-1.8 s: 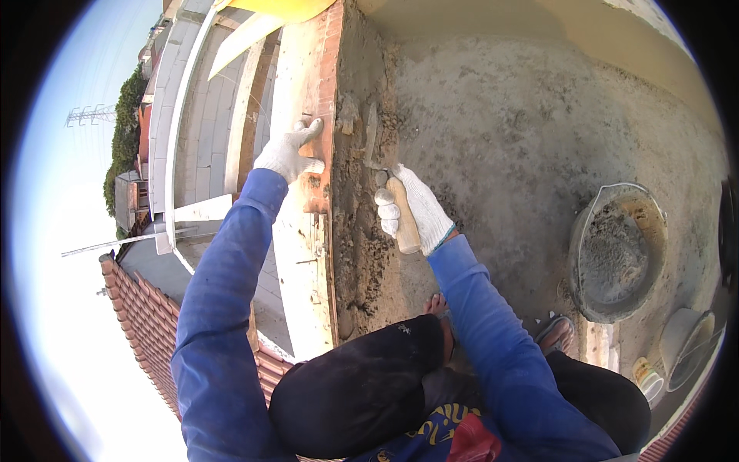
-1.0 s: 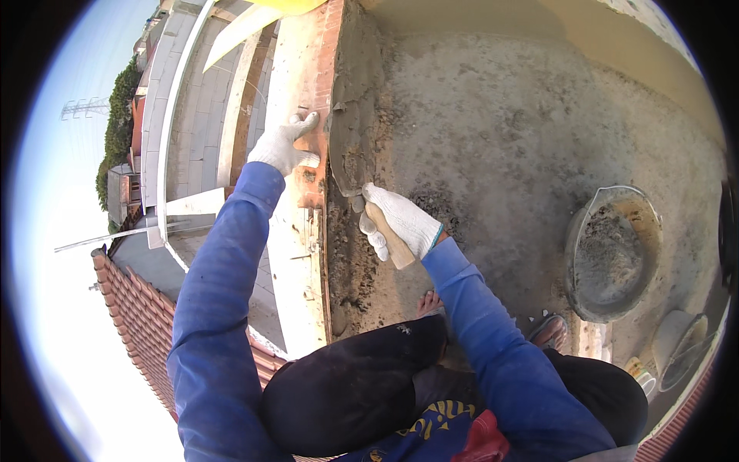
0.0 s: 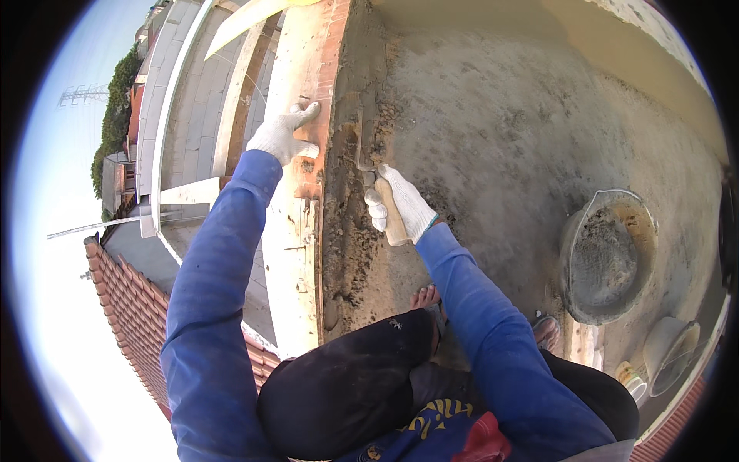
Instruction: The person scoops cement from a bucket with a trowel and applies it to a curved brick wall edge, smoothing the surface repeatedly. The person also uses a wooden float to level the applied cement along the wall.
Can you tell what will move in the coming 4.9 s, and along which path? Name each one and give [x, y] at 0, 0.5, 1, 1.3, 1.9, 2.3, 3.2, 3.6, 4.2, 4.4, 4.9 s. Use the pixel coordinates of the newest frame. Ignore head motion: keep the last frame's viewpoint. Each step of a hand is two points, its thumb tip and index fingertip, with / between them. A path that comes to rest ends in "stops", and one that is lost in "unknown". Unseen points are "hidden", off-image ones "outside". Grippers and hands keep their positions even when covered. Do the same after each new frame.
steel trowel with wooden handle: [369, 171] [373, 227] [354, 150] [361, 183] [454, 205] [672, 285] [609, 324] [615, 285] [476, 149] [396, 145] [394, 162]
left hand: [309, 153]/[316, 103] [308, 156]/[319, 106] [326, 138]/[323, 105] [317, 154]/[322, 111] [317, 150]/[320, 104] [524, 227]/[514, 188] [568, 256]/[575, 230] [411, 179]/[411, 148] [308, 87]/[299, 80] [313, 87]/[305, 80] [304, 89]/[296, 82]
right hand: [384, 168]/[368, 188] [387, 212]/[378, 236] [369, 136]/[358, 161] [374, 174]/[364, 204] [474, 206]/[475, 223] [651, 318]/[661, 308] [611, 341]/[605, 348] [616, 308]/[610, 318] [439, 157]/[456, 157] [381, 160]/[397, 161] [412, 162]/[404, 175]

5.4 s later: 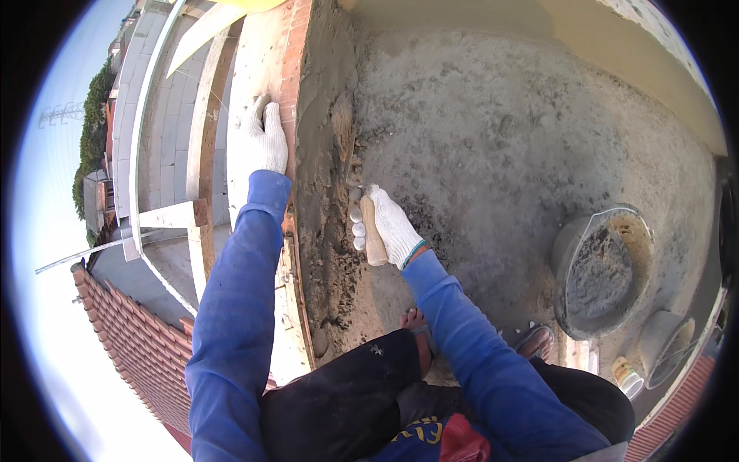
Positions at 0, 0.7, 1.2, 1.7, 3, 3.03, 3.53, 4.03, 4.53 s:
steel trowel with wooden handle: [353, 185] [343, 137] [343, 140] [356, 144] [323, 118] [331, 109] [329, 123] [347, 150] [341, 144]
right hand: [372, 183]/[359, 199] [360, 134]/[344, 151] [353, 139]/[338, 156] [358, 146]/[355, 166] [347, 112]/[326, 137] [353, 104]/[332, 126] [337, 129]/[338, 148] [358, 145]/[348, 163] [367, 140]/[351, 166]

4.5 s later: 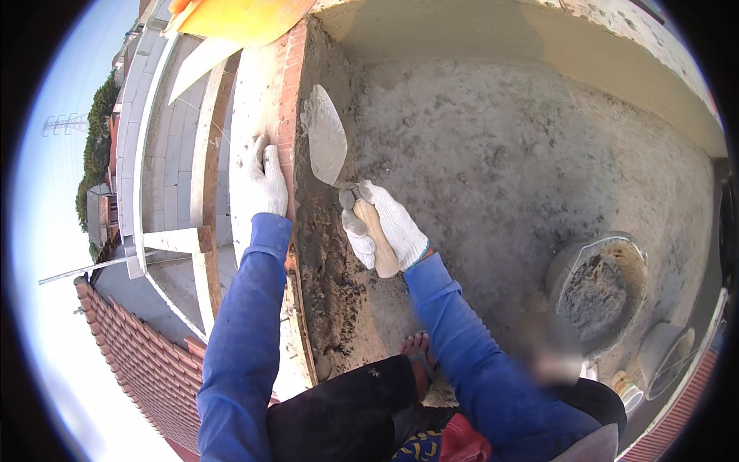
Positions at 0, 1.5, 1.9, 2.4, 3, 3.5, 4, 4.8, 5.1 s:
steel trowel with wooden handle: [342, 185] [364, 116] [350, 98] [329, 114] [336, 104] [322, 104] [341, 111] [348, 110] [355, 110]
right hand: [366, 181]/[352, 206] [371, 108]/[370, 127] [364, 92]/[357, 115] [341, 114]/[334, 135] [348, 102]/[342, 122] [338, 103]/[333, 125] [352, 108]/[347, 129] [359, 105]/[355, 126] [363, 106]/[365, 126]

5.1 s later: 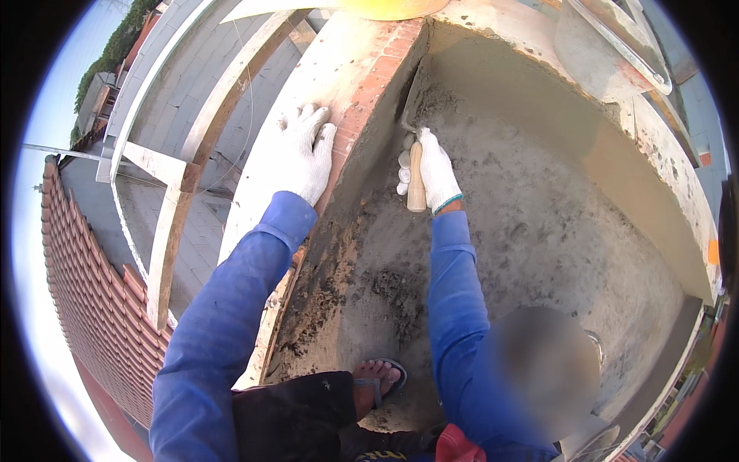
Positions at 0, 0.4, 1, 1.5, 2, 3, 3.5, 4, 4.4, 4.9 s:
steel trowel with wooden handle: [411, 129] [409, 134] [409, 133] [416, 141] [414, 137] [422, 134] [422, 136] [417, 166] [495, 120] [469, 171]
right hand: [421, 129]/[412, 148] [421, 132]/[409, 150] [420, 130]/[408, 148] [424, 135]/[411, 150] [427, 133]/[412, 150] [434, 130]/[419, 145] [434, 133]/[424, 150] [435, 164]/[415, 180] [495, 145]/[505, 134] [479, 203]/[483, 189]

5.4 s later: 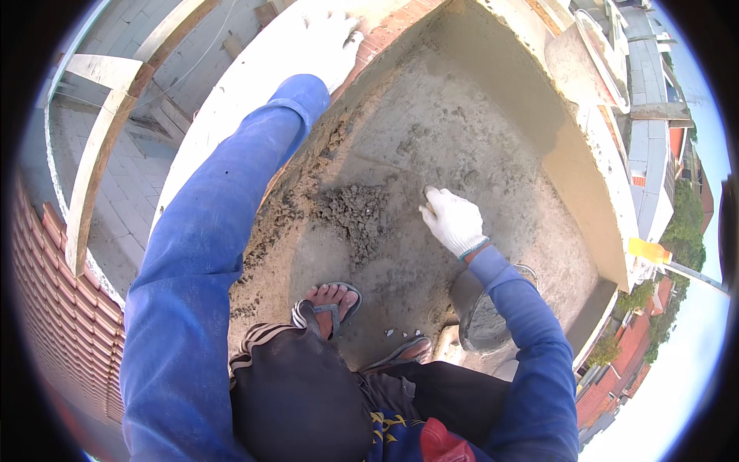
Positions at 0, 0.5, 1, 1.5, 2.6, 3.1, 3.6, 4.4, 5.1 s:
steel trowel with wooden handle: [416, 180] [396, 206] [481, 186] [543, 351] [485, 343] [509, 254] [469, 166] [411, 70] [428, 57]
left hand: [352, 34]/[351, 19] [355, 40]/[352, 25] [345, 32]/[342, 18] [401, 52]/[398, 24] [463, 289]/[465, 268] [389, 2]/outside outside stops
right hand: [426, 209]/[432, 197] [408, 238]/[416, 224] [463, 230]/[476, 222] [537, 370]/[541, 372] [487, 366]/[480, 372] [515, 272]/[498, 272] [445, 149]/[451, 161] [421, 78]/[397, 81] [438, 62]/[413, 67]

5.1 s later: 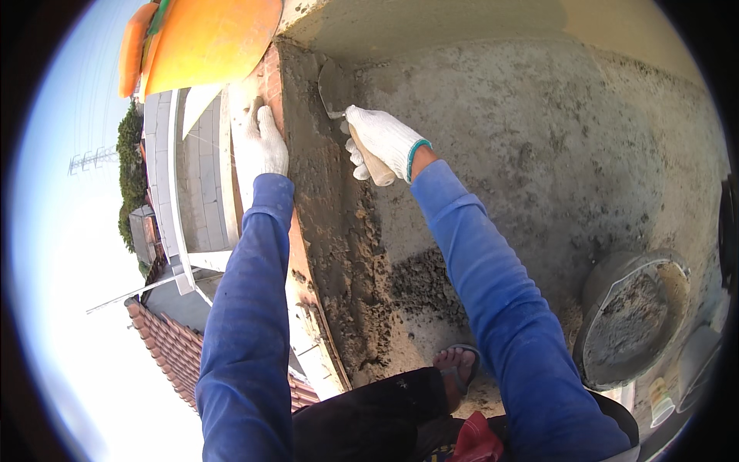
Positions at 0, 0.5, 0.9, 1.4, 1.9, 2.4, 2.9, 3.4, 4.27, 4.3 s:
steel trowel with wooden handle: [341, 114] [327, 107] [345, 124] [318, 135] [343, 120] [350, 164] [361, 178] [328, 192] [373, 190] [373, 198]
right hand: [350, 107]/[345, 134] [339, 101]/[334, 127] [358, 127]/[368, 142] [334, 138]/[339, 159] [348, 114]/[347, 138] [356, 167]/[369, 178] [372, 173]/[370, 194] [343, 188]/[342, 214] [376, 186]/[381, 200] [379, 194]/[382, 209]

